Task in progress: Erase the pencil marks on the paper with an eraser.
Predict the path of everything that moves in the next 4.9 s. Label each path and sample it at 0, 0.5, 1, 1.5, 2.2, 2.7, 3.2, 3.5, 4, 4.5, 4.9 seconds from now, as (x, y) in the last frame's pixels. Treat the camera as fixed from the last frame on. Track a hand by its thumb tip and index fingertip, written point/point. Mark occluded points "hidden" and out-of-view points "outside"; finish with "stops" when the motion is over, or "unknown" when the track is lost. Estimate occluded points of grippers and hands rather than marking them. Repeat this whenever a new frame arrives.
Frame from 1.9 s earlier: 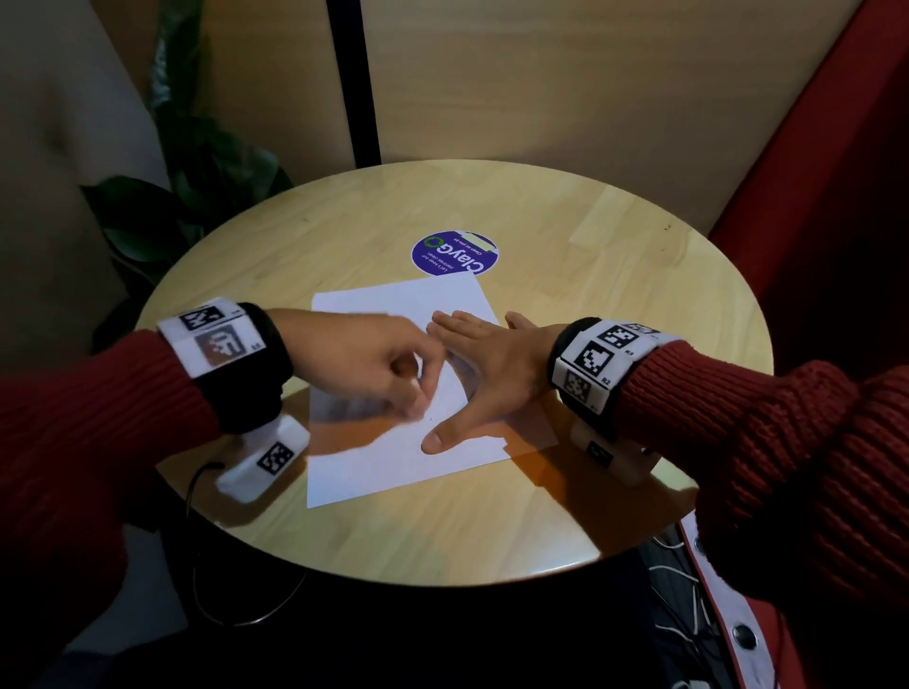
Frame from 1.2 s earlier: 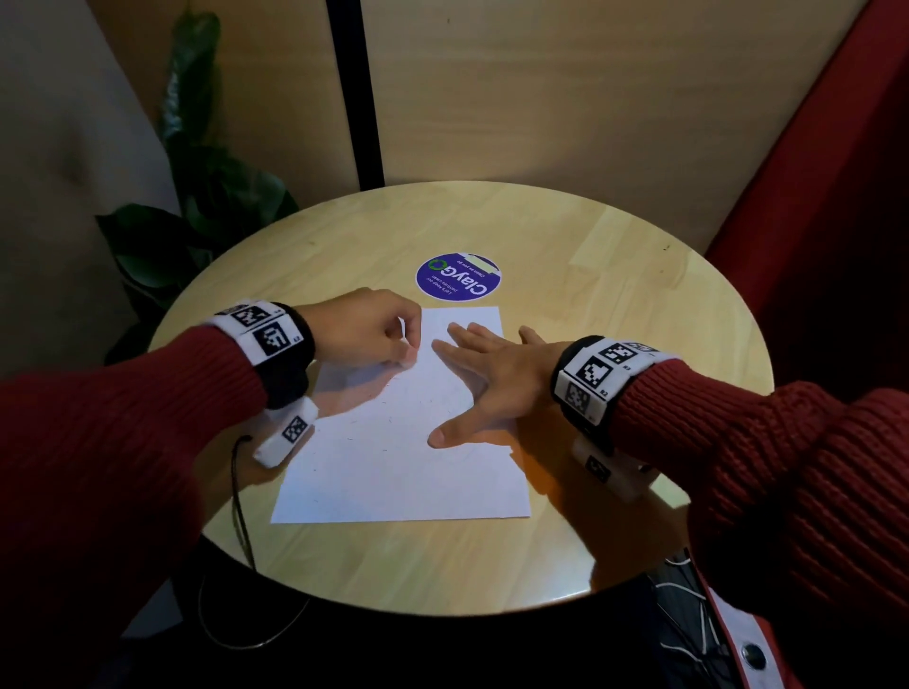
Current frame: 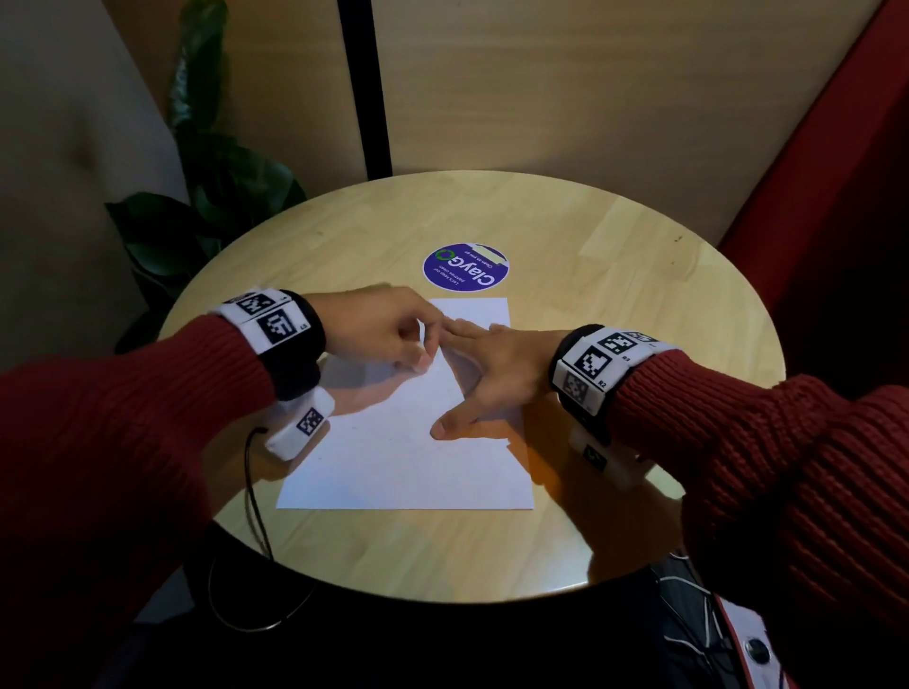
white sheet of paper: (413, 393) (412, 393) (411, 392) (409, 376) stops
small white eraser: (423, 365) (412, 360) (410, 356) (437, 355) (463, 357) (470, 375) (450, 368) (447, 383) (450, 357) (467, 365) (467, 364)
left hand: (427, 363)/(425, 364) (417, 363)/(413, 364) (413, 360)/(410, 362) (439, 358)/(435, 354) (466, 355)/(461, 350) (471, 367)/(464, 364) (454, 366)/(446, 364) (452, 374)/(446, 374) (452, 361)/(455, 359) (466, 369)/(473, 369) (466, 364)/(473, 367)
right hand: (432, 431)/(434, 333) (434, 431)/(420, 333) (434, 433)/(420, 335) (462, 416)/(479, 319) (458, 418)/(460, 312) (460, 418)/(459, 319) (460, 420)/(445, 330) (461, 422)/(442, 332) stops

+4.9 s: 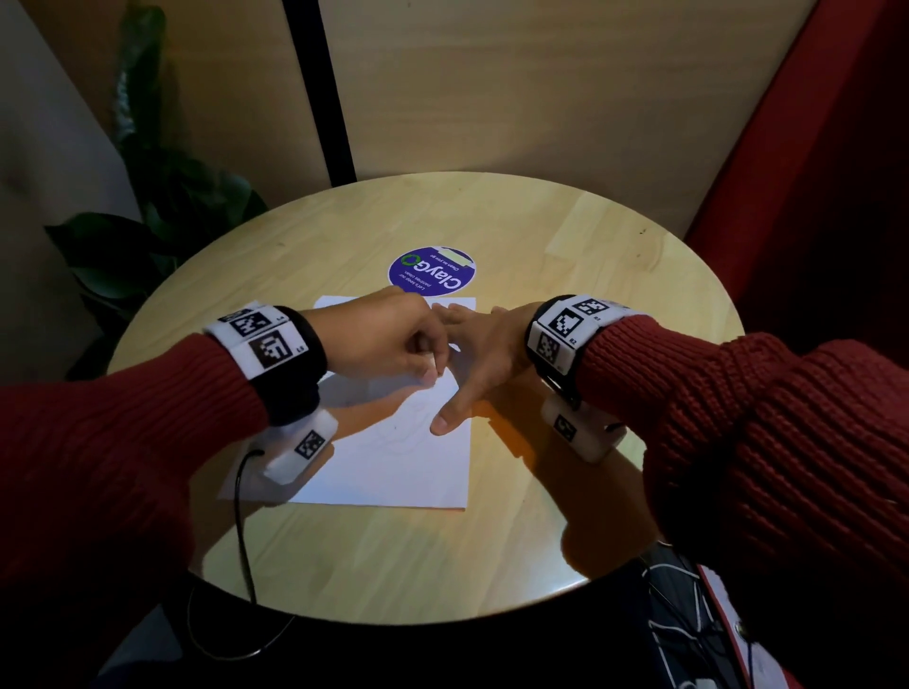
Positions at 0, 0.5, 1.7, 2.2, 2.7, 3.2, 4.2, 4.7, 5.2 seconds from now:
white sheet of paper: (369, 391) (359, 379) (364, 377) (360, 378) (368, 367) stops
small white eraser: (433, 372) (423, 346) (429, 378) (413, 380) (397, 387) (392, 407) (374, 392) (366, 409) (399, 360)
left hand: (432, 372)/(440, 374) (423, 351)/(431, 353) (432, 388)/(438, 386) (419, 385)/(423, 384) (402, 392)/(406, 392) (391, 408)/(396, 406) (375, 393)/(385, 394) (370, 416)/(381, 415) (403, 366)/(403, 361)
right hand: (427, 429)/(408, 347) (431, 442)/(417, 329) (428, 444)/(418, 327) (425, 445)/(405, 343) (395, 437)/(398, 351) (393, 446)/(372, 345) (395, 451)/(377, 343) (391, 435)/(380, 342) (390, 439)/(394, 327)

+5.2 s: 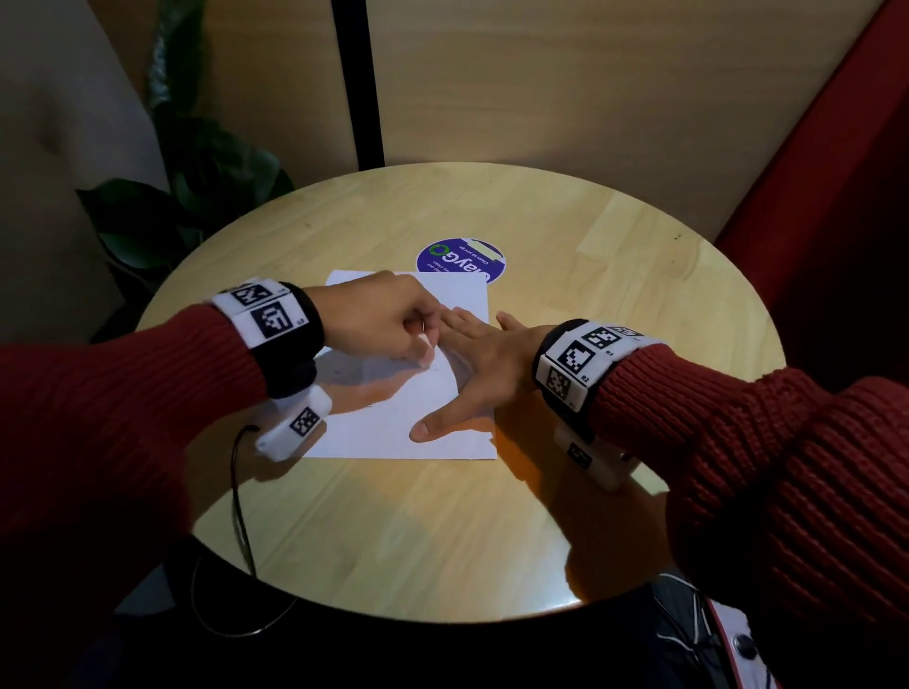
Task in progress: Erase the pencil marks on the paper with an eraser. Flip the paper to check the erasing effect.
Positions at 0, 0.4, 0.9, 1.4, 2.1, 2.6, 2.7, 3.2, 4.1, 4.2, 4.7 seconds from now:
white sheet of paper: (395, 359) (394, 361) (393, 360) (393, 362) (393, 362) (392, 364) (393, 364) (391, 365) (436, 342) (437, 343) (424, 341)
small white eraser: (428, 351) (435, 392) (428, 344) (432, 333) (422, 357) (408, 336) (414, 379) (411, 347) (291, 312) (291, 313) hidden
left hand: (432, 357)/(432, 352) (436, 395)/(440, 391) (431, 353)/(435, 349) (434, 343)/(436, 342) (422, 357)/(427, 359) (411, 343)/(417, 346) (415, 383)/(421, 381) (413, 350)/(418, 352) (301, 310)/(292, 313) (302, 305)/(294, 310) (400, 330)/(363, 317)
right hand: (416, 431)/(423, 317) (414, 432)/(422, 322) (426, 421)/(423, 314) (424, 421)/(424, 311) (425, 426)/(427, 311) (425, 428)/(414, 314) (427, 428)/(416, 317) (426, 427)/(413, 315) (477, 374)/(493, 306) (476, 344)/(503, 298) (456, 327)/(491, 293)

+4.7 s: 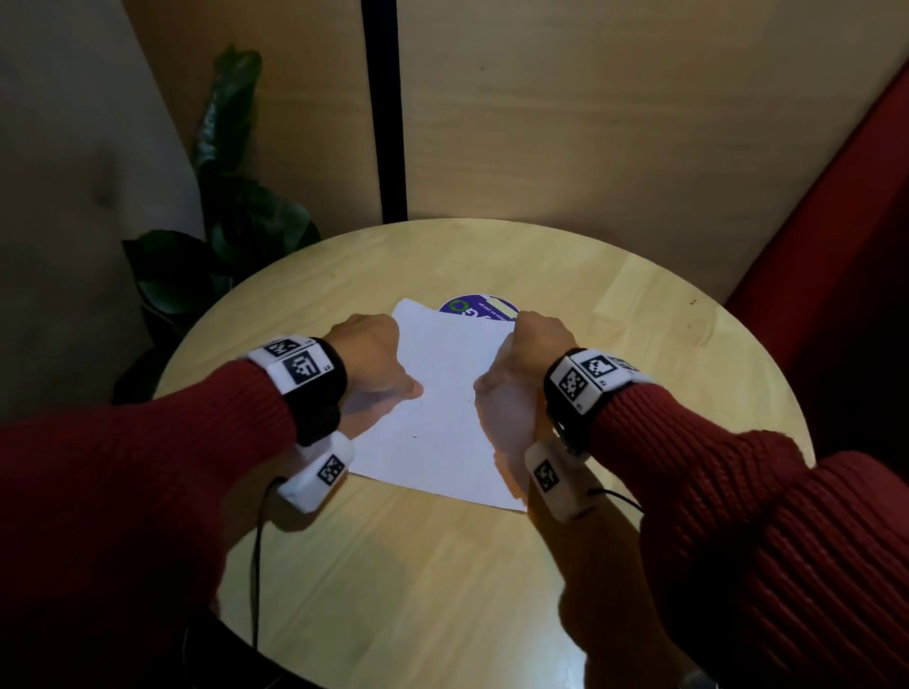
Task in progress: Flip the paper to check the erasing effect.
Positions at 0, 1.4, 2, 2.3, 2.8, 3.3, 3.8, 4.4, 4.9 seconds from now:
white sheet of paper: (443, 399) (459, 260) (472, 256) (470, 255) (472, 256) (477, 346) (455, 461) (446, 482) (443, 483)
small white eraser: hidden hidden hidden hidden hidden (303, 379) (325, 370) (343, 363) (397, 488)
left hand: (420, 388)/(385, 373) (381, 291)/(387, 294) (392, 313)/(392, 331) (389, 302)/(381, 332) (385, 294)/(374, 324) (374, 323)/(342, 337) (360, 443)/(330, 455) (350, 376)/(336, 367) (399, 486)/(403, 486)
right hand: (475, 387)/(511, 354) (536, 288)/(524, 311) (546, 296)/(544, 319) (545, 295)/(541, 314) (543, 300)/(538, 315) (574, 253)/(604, 200) (531, 384)/(530, 328) (457, 400)/(458, 343) (408, 528)/(391, 417)

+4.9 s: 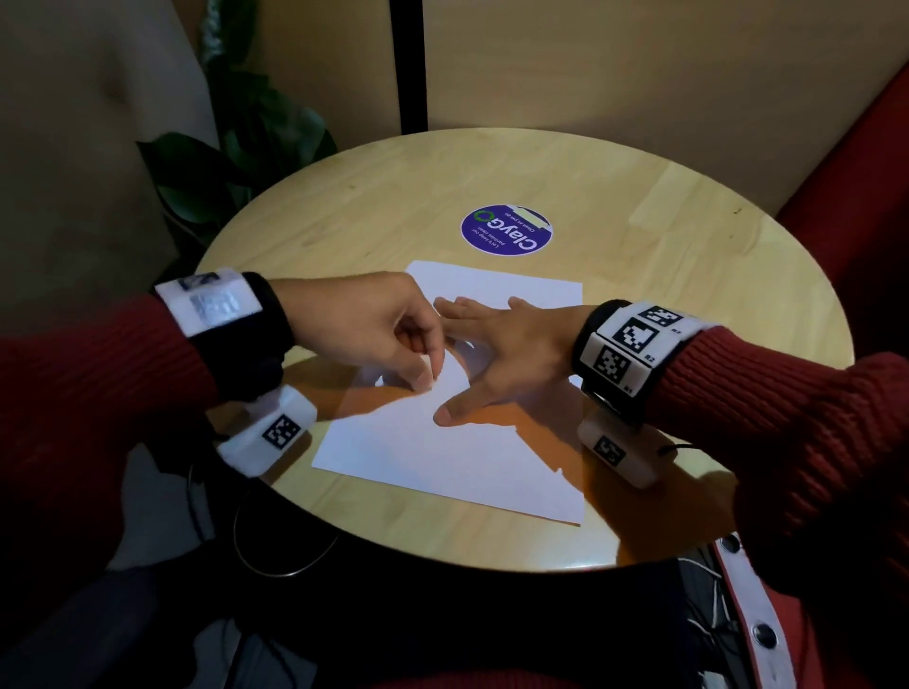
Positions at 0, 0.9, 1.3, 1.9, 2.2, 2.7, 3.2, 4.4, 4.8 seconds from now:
small white eraser: (428, 375) (413, 376) (402, 359) (397, 378) (400, 355) (447, 352) (457, 359) (518, 378) (518, 415)
left hand: (428, 377)/(432, 377) (416, 375)/(420, 374) (406, 364)/(411, 368) (401, 384)/(410, 385) (399, 364)/(406, 365) (452, 343)/(452, 345) (463, 356)/(463, 356) (518, 382)/(520, 382) (518, 413)/(520, 417)
right hand: (438, 414)/(418, 318) (435, 437)/(422, 315) (434, 443)/(403, 338) (432, 446)/(403, 335) (449, 423)/(416, 321) (466, 409)/(459, 295) (466, 414)/(454, 301) (489, 370)/(459, 331) (497, 344)/(469, 312)

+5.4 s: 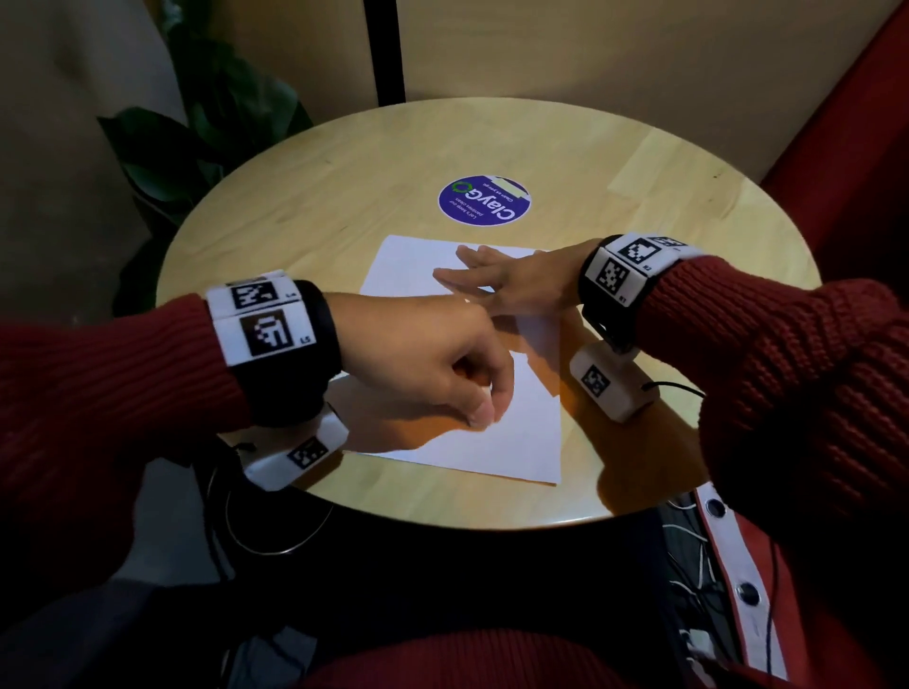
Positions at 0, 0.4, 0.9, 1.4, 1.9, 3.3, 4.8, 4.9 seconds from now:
white sheet of paper: (454, 351) (450, 354) (443, 356) (446, 358) (445, 356) (493, 157) (476, 94) (466, 117)
small white eraser: (489, 412) (457, 293) (428, 269) (458, 285) (412, 278) hidden hidden hidden
left hand: (488, 405)/(488, 409) (452, 299)/(454, 293) (433, 273)/(429, 269) (450, 287)/(448, 280) (418, 289)/(416, 284) (388, 161)/(386, 138) (375, 155)/(375, 176) (379, 174)/(380, 191)
right hand: (488, 309)/(463, 278) (443, 342)/(449, 249) (438, 360)/(464, 251) (440, 360)/(457, 249) (438, 360)/(463, 251) (556, 81)/(558, 15) (551, 136)/(548, 143) (546, 148)/(544, 159)

